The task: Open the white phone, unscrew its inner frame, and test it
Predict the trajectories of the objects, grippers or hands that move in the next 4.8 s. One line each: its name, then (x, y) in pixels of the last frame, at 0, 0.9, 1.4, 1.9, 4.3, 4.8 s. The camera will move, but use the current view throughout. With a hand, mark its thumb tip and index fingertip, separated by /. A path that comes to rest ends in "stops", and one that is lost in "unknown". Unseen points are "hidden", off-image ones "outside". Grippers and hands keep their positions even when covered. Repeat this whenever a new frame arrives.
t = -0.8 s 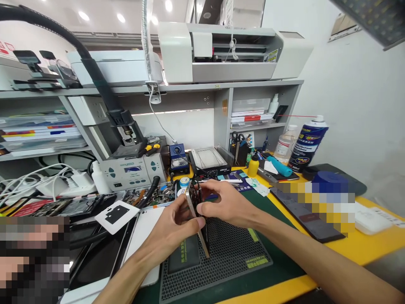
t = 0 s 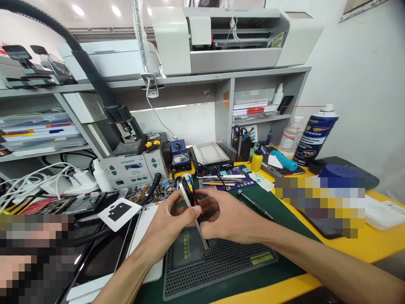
white smartphone: (194, 213) (194, 218) (194, 216) (190, 225) (164, 240) (165, 239)
left hand: (203, 203)/(200, 195) (208, 220)/(202, 203) (213, 235)/(205, 209) (202, 243)/(197, 213) unknown
right hand: (200, 233)/(187, 196) (207, 249)/(191, 199) (214, 256)/(195, 203) (213, 261)/(198, 201) (194, 287)/(197, 241) (193, 285)/(197, 240)

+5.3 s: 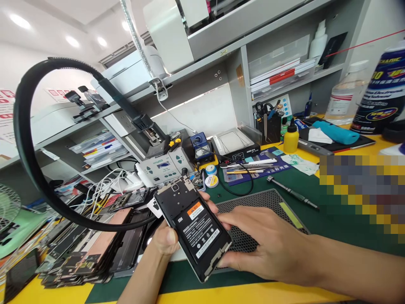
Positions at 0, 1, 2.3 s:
white smartphone: (192, 228) (170, 186) (186, 203)
left hand: (170, 232)/(202, 220) (168, 183)/(175, 172) (174, 198)/(192, 178)
right hand: (220, 263)/(217, 229) (257, 160)/(266, 181) (250, 175)/(256, 172)

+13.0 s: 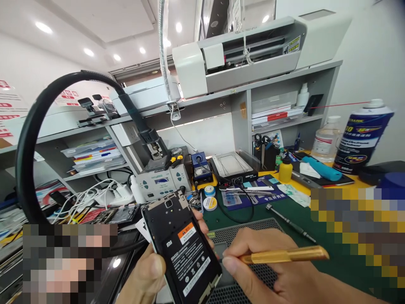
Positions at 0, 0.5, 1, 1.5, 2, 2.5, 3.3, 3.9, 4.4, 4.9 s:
white smartphone: (182, 248) (180, 248) (179, 248) (184, 247) (179, 248) (177, 250) (180, 250) (179, 231) (181, 225) (182, 226)
gold-handled craft knife: (273, 256) (243, 226) (252, 225) (247, 223) (239, 223) (235, 226) (275, 271) (277, 255) (279, 242) (280, 246)
right hand: (232, 256)/(235, 273) (223, 230)/(230, 249) (225, 232)/(231, 252) (223, 232)/(230, 248) (222, 223)/(227, 249) (221, 223)/(230, 254) (228, 277)/(225, 283) unknown

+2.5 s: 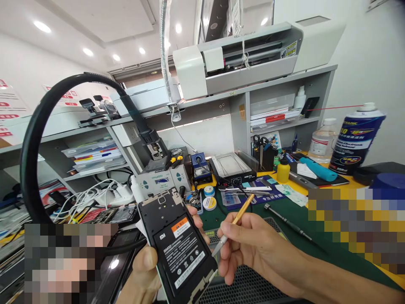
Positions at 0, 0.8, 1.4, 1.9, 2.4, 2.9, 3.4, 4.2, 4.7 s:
white smartphone: (178, 247) (182, 247) (180, 229) (182, 223) (183, 224) (183, 222) (188, 218) (198, 227) (192, 224)
gold-handled craft knife: (234, 224) (271, 265) (273, 250) (275, 237) (276, 242) (271, 245) (260, 251) (235, 219) (231, 240)
left hand: (149, 252)/(185, 209) (159, 245)/(194, 207) (159, 226)/(184, 199) (179, 233)/(187, 197) (189, 243)/(187, 200) (197, 234)/(187, 202) (201, 225)/(196, 204) (208, 220)/(202, 218) (203, 219)/(193, 221)
right hand: (221, 221)/(229, 250) (227, 271)/(224, 277) unknown

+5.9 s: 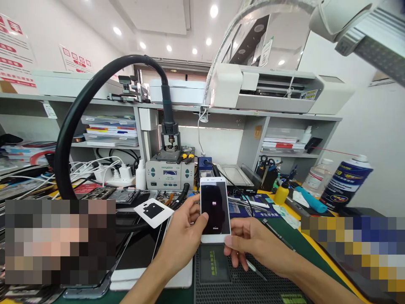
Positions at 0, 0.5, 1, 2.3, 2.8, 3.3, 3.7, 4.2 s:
left hand: (211, 211)/(210, 195) (211, 210)/(211, 198) (220, 211)/(209, 204) (213, 207)/(214, 202) (208, 203)/(210, 208) (206, 203)/(210, 207) (209, 204)/(209, 210) (217, 213)/(209, 207)
right hand: (223, 242)/(226, 244) (224, 244)/(225, 245) (222, 247)/(231, 258) (220, 247)/(224, 250) (219, 249)/(222, 251) (219, 250)/(222, 251) (219, 250)/(220, 251) (220, 241)/(227, 251)

